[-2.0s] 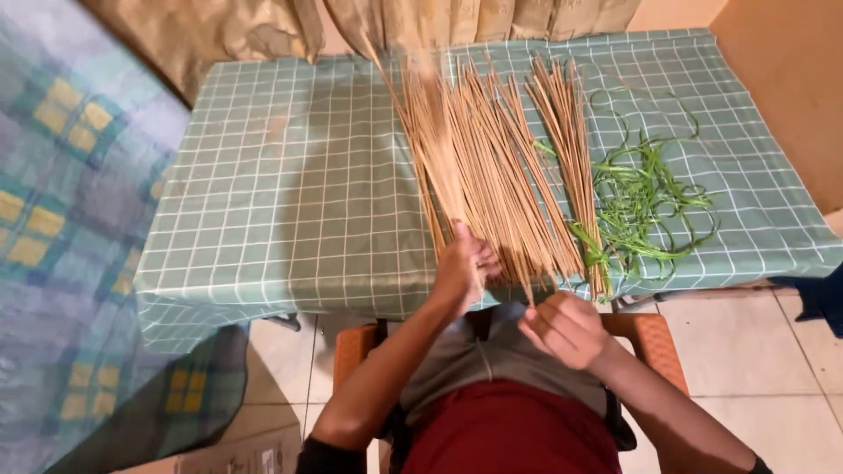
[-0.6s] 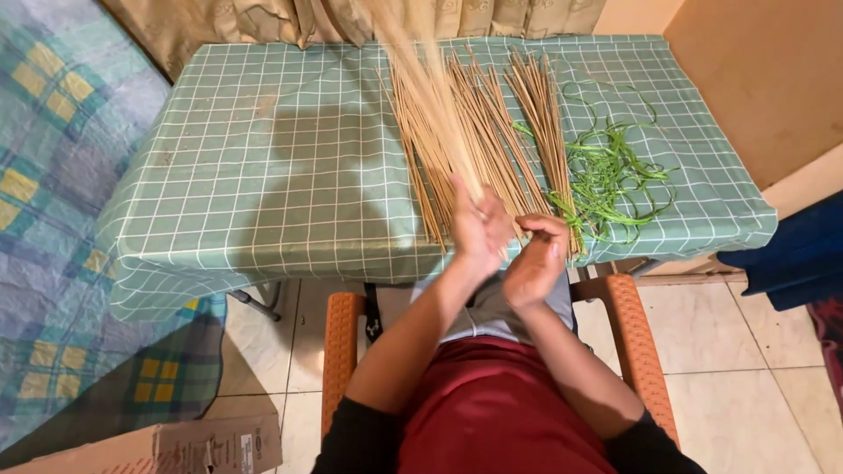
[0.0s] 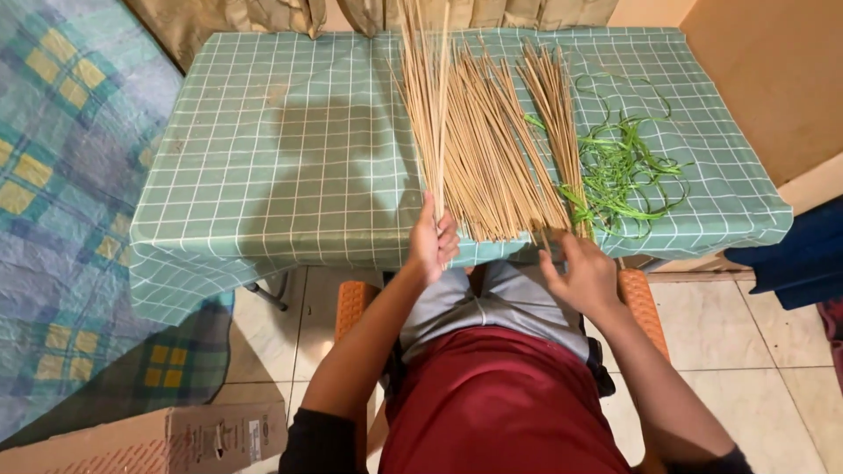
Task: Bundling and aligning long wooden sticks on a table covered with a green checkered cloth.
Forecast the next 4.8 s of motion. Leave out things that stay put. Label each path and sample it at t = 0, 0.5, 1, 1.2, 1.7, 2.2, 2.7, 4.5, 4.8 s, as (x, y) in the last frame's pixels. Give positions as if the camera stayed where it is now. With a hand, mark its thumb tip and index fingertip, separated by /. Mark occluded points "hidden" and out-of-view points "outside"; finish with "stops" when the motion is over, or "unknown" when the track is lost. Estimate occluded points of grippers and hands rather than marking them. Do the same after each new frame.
bunch of long wooden sticks: (429, 121) (425, 117) (450, 132) (431, 128) (448, 132) (467, 132) (428, 126) (431, 146) (422, 143)
left hand: (420, 193)/(441, 229) (418, 190)/(439, 225) (445, 198)/(467, 234) (440, 197)/(462, 214) (448, 197)/(472, 221) (452, 197)/(474, 226) (430, 193)/(453, 217) (444, 194)/(458, 212) (448, 195)/(455, 212)
right hand: (537, 255)/(551, 246) (553, 252)/(552, 257) (480, 297)/(481, 297) (465, 298)/(468, 302) (468, 293)/(484, 281) (473, 278)/(489, 272) (516, 230)/(517, 230) unknown

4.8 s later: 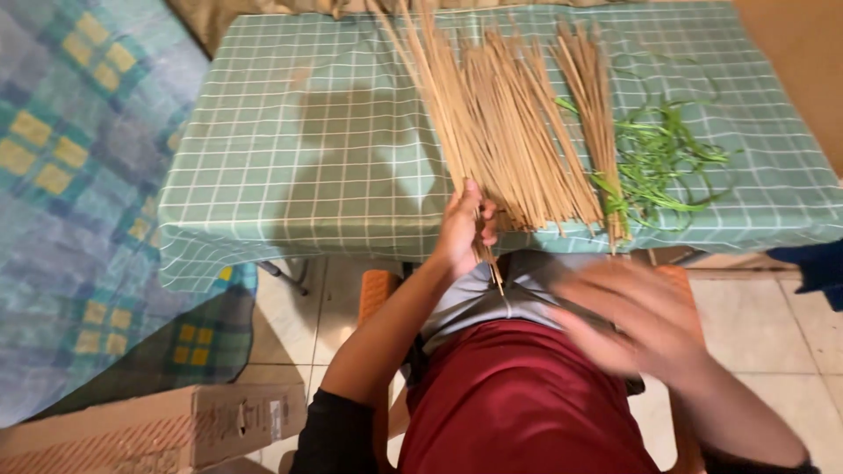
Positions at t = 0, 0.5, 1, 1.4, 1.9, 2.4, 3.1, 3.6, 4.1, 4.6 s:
bunch of long wooden sticks: (445, 125) (449, 122) (446, 112) (444, 111) (468, 129) (415, 140) (443, 130) (471, 123) (456, 112) (442, 106)
left hand: (471, 180)/(478, 198) (445, 182)/(482, 198) (450, 181)/(477, 207) (448, 178)/(473, 205) (501, 191)/(499, 213) (479, 193)/(434, 200) (430, 179)/(475, 209) (467, 187)/(490, 228) (453, 178)/(475, 218) (444, 175)/(468, 211)
right hand: (544, 312)/(558, 289) (491, 305)/(502, 289) (538, 235)/(532, 222) (555, 229)/(556, 224) (513, 276)/(513, 279) (504, 287)/(505, 293) (489, 297)/(497, 271) (504, 277)/(521, 268) (512, 212)/(523, 200) (537, 195)/(536, 181)

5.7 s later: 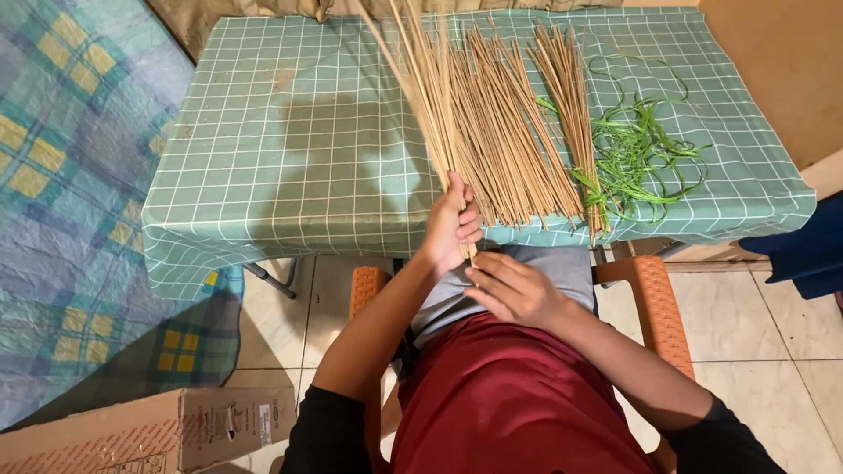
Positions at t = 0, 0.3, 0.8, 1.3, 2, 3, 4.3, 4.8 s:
bunch of long wooden sticks: (435, 118) (457, 120) (410, 111) (415, 110) (420, 111) (437, 123) (434, 123) (443, 128)
left hand: (450, 172)/(471, 198) (448, 177)/(476, 215) (410, 160)/(439, 195) (411, 161)/(441, 195) (416, 162)/(444, 196) (438, 177)/(466, 202) (436, 172)/(466, 198) (473, 183)/(484, 213)
right hand: (468, 288)/(471, 279) (477, 272)/(485, 243) (493, 276)/(487, 243) (527, 248)/(522, 243) (527, 225)/(519, 223) (473, 292)/(475, 294) (563, 214)/(558, 206) (486, 291)/(479, 292)

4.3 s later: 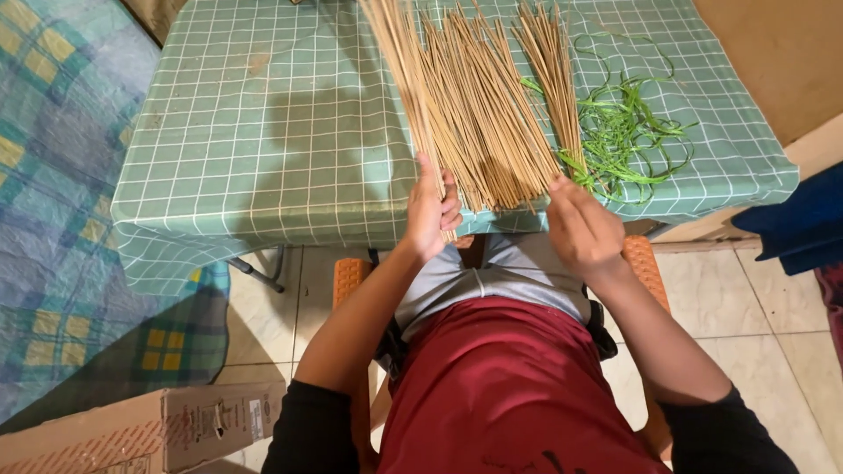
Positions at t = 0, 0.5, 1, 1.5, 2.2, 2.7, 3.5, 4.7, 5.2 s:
bunch of long wooden sticks: (415, 103) (423, 107) (439, 114) (415, 107) (411, 107) (397, 109) (406, 107) (426, 110) (398, 105)
left hand: (418, 155)/(451, 181) (457, 165)/(469, 196) (476, 176)/(458, 212) (452, 165)/(441, 203) (437, 156)/(465, 184) (436, 161)/(448, 193) (437, 156)/(450, 197) (464, 175)/(482, 179) (438, 161)/(445, 194)
right hand: (550, 195)/(545, 187) (472, 276)/(466, 278) (475, 264)/(492, 242) (552, 195)/(553, 197) (480, 262)/(485, 263) (507, 220)/(502, 193) (544, 207)/(544, 211) (528, 219)/(539, 209) (559, 197)/(556, 196)

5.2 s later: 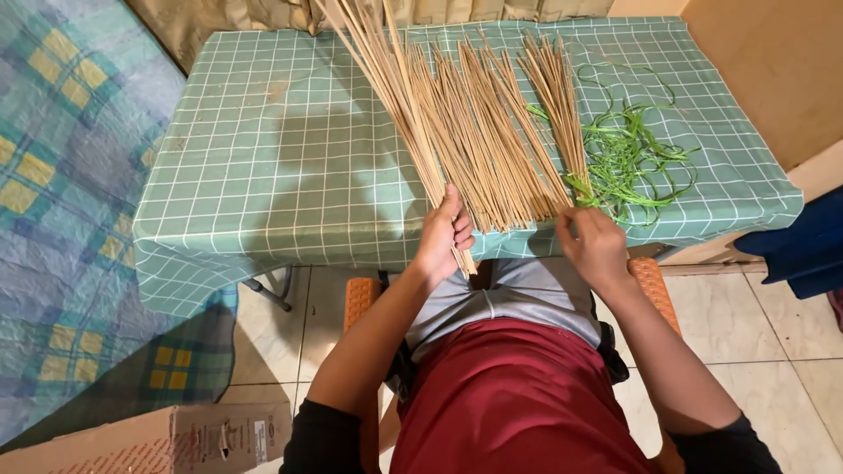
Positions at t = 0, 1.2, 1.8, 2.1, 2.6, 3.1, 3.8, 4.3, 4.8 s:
bunch of long wooden sticks: (411, 132) (427, 139) (424, 139) (400, 134) (431, 140) (442, 137) (424, 139) (427, 133) (450, 133)
left hand: (448, 184)/(455, 215) (458, 184)/(460, 215) (478, 196)/(472, 230) (420, 169)/(444, 203) (430, 197)/(470, 237) (438, 197)/(472, 240) (426, 193)/(460, 231) (430, 194)/(462, 230) (490, 202)/(496, 223)
right hand: (565, 219)/(563, 219) (473, 311)/(464, 298) (486, 284)/(505, 225) (492, 287)/(495, 238) (490, 284)/(492, 274) (479, 308)/(484, 288) (522, 251)/(517, 214) (533, 231)/(533, 225) (485, 289)/(489, 293)

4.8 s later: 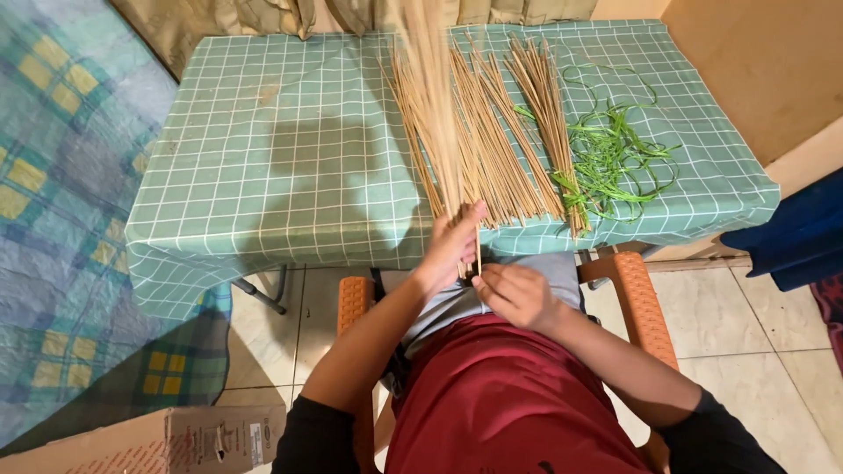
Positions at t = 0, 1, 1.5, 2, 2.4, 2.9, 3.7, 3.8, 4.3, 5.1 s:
bunch of long wooden sticks: (440, 132) (409, 127) (410, 127) (410, 132) (403, 136) (403, 135) (404, 134) (411, 131) (406, 133) (401, 131)
left hand: (481, 199)/(487, 219) (413, 183)/(449, 217) (414, 182)/(447, 215) (439, 181)/(459, 196) (444, 177)/(450, 201) (434, 175)/(441, 209) (447, 188)/(442, 216) (453, 188)/(445, 216) (449, 190)/(442, 215) (441, 184)/(449, 216)
right hand: (478, 285)/(481, 288) (486, 220)/(495, 209) (496, 184)/(499, 184) (518, 238)/(522, 235) (461, 307)/(462, 304) (455, 308)/(452, 301) (502, 234)/(498, 232) (506, 231)/(488, 215) (510, 227)/(510, 220) (515, 248)/(521, 248)

